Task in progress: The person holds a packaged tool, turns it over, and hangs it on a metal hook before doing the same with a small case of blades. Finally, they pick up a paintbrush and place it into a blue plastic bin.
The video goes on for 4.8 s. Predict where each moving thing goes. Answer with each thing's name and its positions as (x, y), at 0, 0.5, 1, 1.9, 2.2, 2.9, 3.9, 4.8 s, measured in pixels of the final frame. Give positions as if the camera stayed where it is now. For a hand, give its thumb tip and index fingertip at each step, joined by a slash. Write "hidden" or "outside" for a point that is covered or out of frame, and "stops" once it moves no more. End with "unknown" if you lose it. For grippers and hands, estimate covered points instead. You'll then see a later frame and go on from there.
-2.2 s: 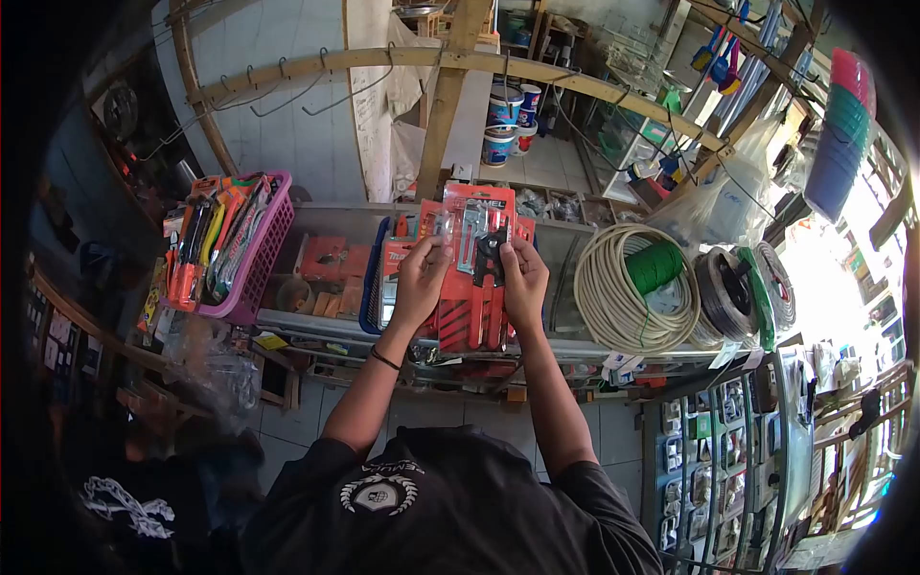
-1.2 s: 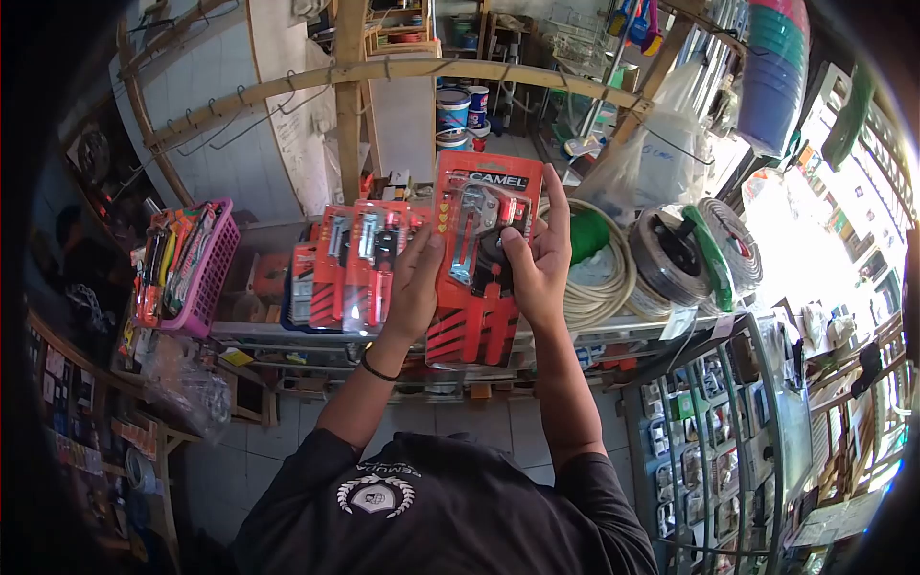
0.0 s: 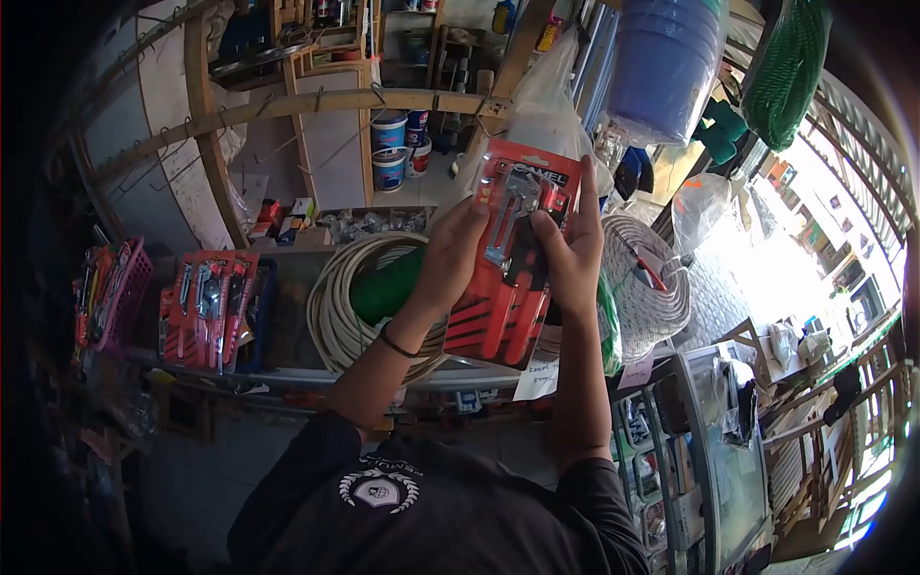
red packaged hand riveter: (510, 256) (536, 251) (531, 249) (530, 249) (529, 249) (533, 249) (538, 255) (516, 244)
left hand: (482, 201)/(511, 201) (525, 191)/(540, 194) (524, 187)/(537, 188) (525, 187)/(539, 187) (522, 185)/(535, 185) (534, 183)/(547, 175) (532, 182)/(550, 159) (507, 183)/(523, 157)
right hand: (536, 210)/(585, 161) (569, 205)/(595, 164) (567, 200)/(591, 161) (571, 202)/(591, 166) (572, 197)/(586, 162) (580, 198)/(595, 166) (576, 197)/(572, 166) (541, 196)/(544, 163)

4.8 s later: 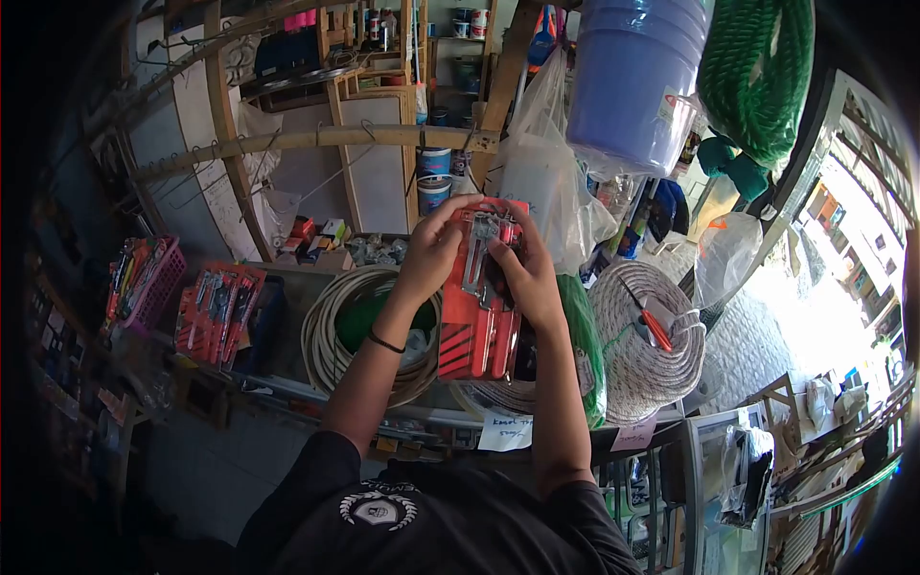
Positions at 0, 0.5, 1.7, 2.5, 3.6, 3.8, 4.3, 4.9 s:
red packaged hand riveter: (484, 290) (456, 250) (459, 203) stops
left hand: (460, 227)/(480, 198) (438, 195)/(452, 174) (439, 170)/(450, 157) (430, 240)/(431, 219) (205, 337)/(208, 310) (191, 333)/(194, 308) (185, 320)/(187, 303) (193, 313)/(191, 293)
right hand: (493, 242)/(505, 204) (463, 210)/(475, 180) (461, 193)/(472, 158) (466, 259)/(466, 245) (215, 332)/(214, 319) (200, 328)/(200, 315) (198, 315)/(199, 305) (208, 308)/(220, 289)

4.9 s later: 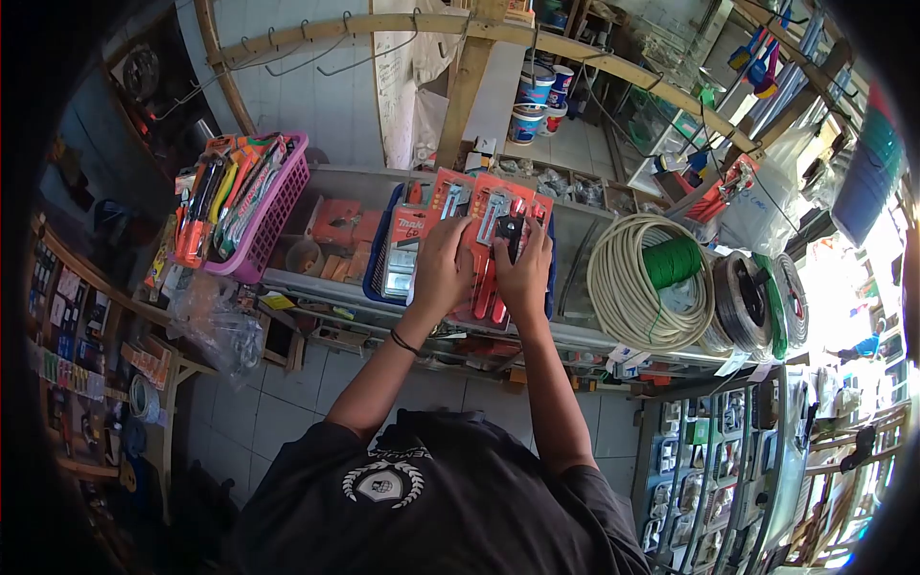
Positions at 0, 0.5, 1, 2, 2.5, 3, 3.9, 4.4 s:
red packaged hand riveter: (492, 249) (493, 254) (487, 254) (500, 263) (624, 295) (713, 306) (786, 315) (797, 290)
left hand: (463, 248)/(468, 218) (462, 248)/(468, 221) (461, 232)/(459, 208) (481, 232)/(476, 198) (628, 276)/(617, 237) (727, 291)/(718, 261) (804, 298)/(800, 285) (813, 269)/(810, 260)
right hand: (500, 242)/(532, 219) (504, 239)/(536, 215) (503, 239)/(532, 208) (518, 246)/(548, 211) (655, 285)/(671, 242) (746, 302)/(757, 266) (810, 305)/(815, 271) (821, 277)/(827, 248)

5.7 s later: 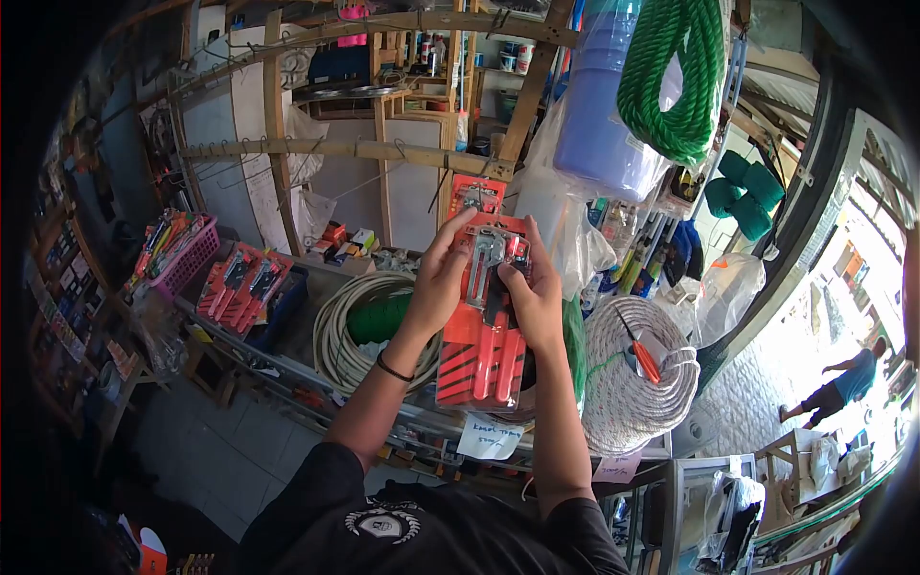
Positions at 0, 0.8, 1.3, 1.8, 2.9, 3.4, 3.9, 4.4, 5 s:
red packaged hand riveter: (487, 312) (481, 313) (468, 316) (447, 266) (467, 231) (470, 221) (467, 230) stops
left hand: (465, 246)/(476, 214) (469, 225)/(495, 217) (466, 228)/(484, 223) (444, 208)/(447, 203) (453, 188)/(453, 187) (447, 209)/(448, 204) (416, 249)/(422, 246) (323, 294)/(332, 288) (231, 298)/(236, 292)
right hand: (504, 269)/(530, 222) (502, 259)/(505, 221) (491, 267)/(500, 230) (461, 242)/(478, 211) (476, 218)/(479, 185) (475, 231)/(481, 198) (455, 263)/(457, 247) (349, 302)/(348, 286) (244, 300)/(246, 291)

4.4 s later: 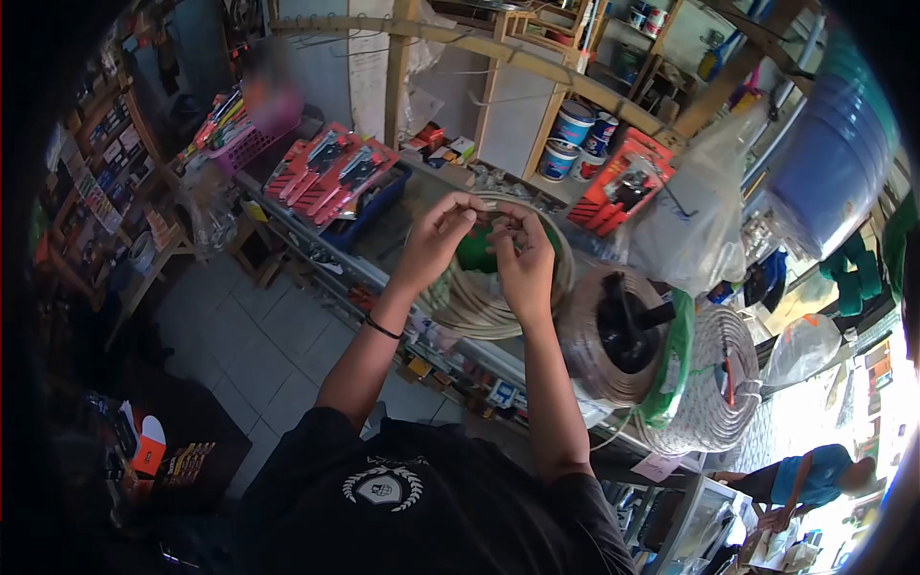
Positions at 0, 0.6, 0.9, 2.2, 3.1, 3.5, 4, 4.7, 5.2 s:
red packaged hand riveter: (345, 183) (345, 183) (345, 183) (346, 187) (344, 182) (331, 195) (359, 191) (578, 234) (643, 264)
left hand: (472, 213)/(483, 208) (323, 185)/(330, 178) (323, 176)/(329, 164) (330, 166)/(340, 150) (329, 171)/(331, 141) (318, 167)/(332, 155) (341, 161)/(358, 144) (566, 205)/(574, 159) (659, 234)/(648, 155)
right hand: (499, 230)/(501, 210) (339, 190)/(343, 179) (350, 189)/(353, 179) (348, 175)/(380, 160) (345, 167)/(377, 149) (332, 172)/(362, 150) (360, 165)/(401, 139) (602, 216)/(653, 175) (684, 235)/(715, 198)

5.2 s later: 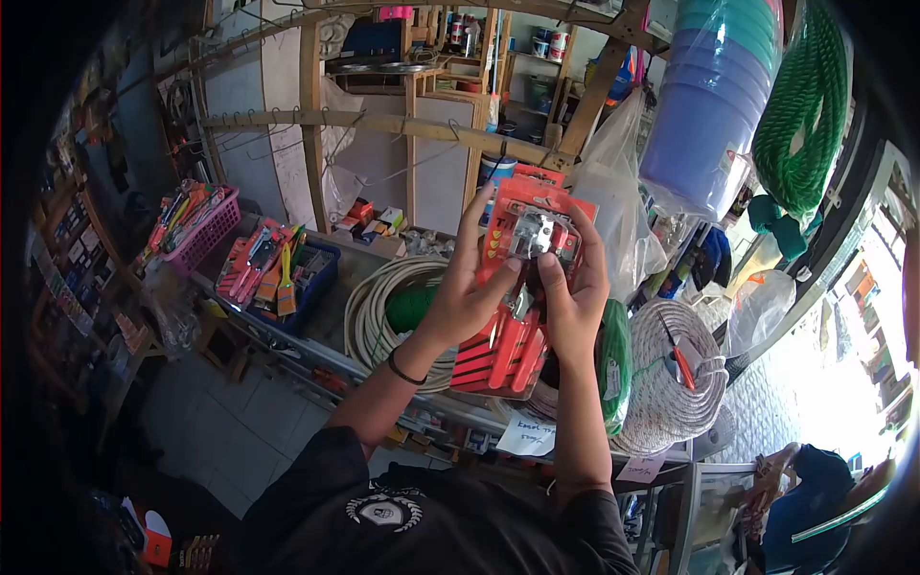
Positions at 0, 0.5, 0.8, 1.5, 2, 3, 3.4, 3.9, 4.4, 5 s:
red packaged hand riveter: (517, 290) (561, 307) (560, 309) (562, 312) (570, 310) (547, 314) (511, 284) (495, 254) (501, 240) (506, 237)
left hand: (518, 260)/(496, 194) (554, 288)/(550, 210) (544, 292)/(544, 210) (551, 297)/(547, 223) (568, 281)/(563, 209) (540, 277)/(542, 215) (505, 249)/(516, 194) (486, 226)/(503, 183) (494, 219)/(508, 183) (506, 209)/(511, 180)
right hand: (542, 254)/(572, 208) (575, 265)/(598, 216) (569, 263)/(592, 216) (571, 272)/(589, 226) (583, 257)/(599, 215) (566, 257)/(572, 226) (529, 237)/(543, 207) (507, 222)/(527, 192) (512, 215)/(531, 192) (524, 208)/(536, 186)

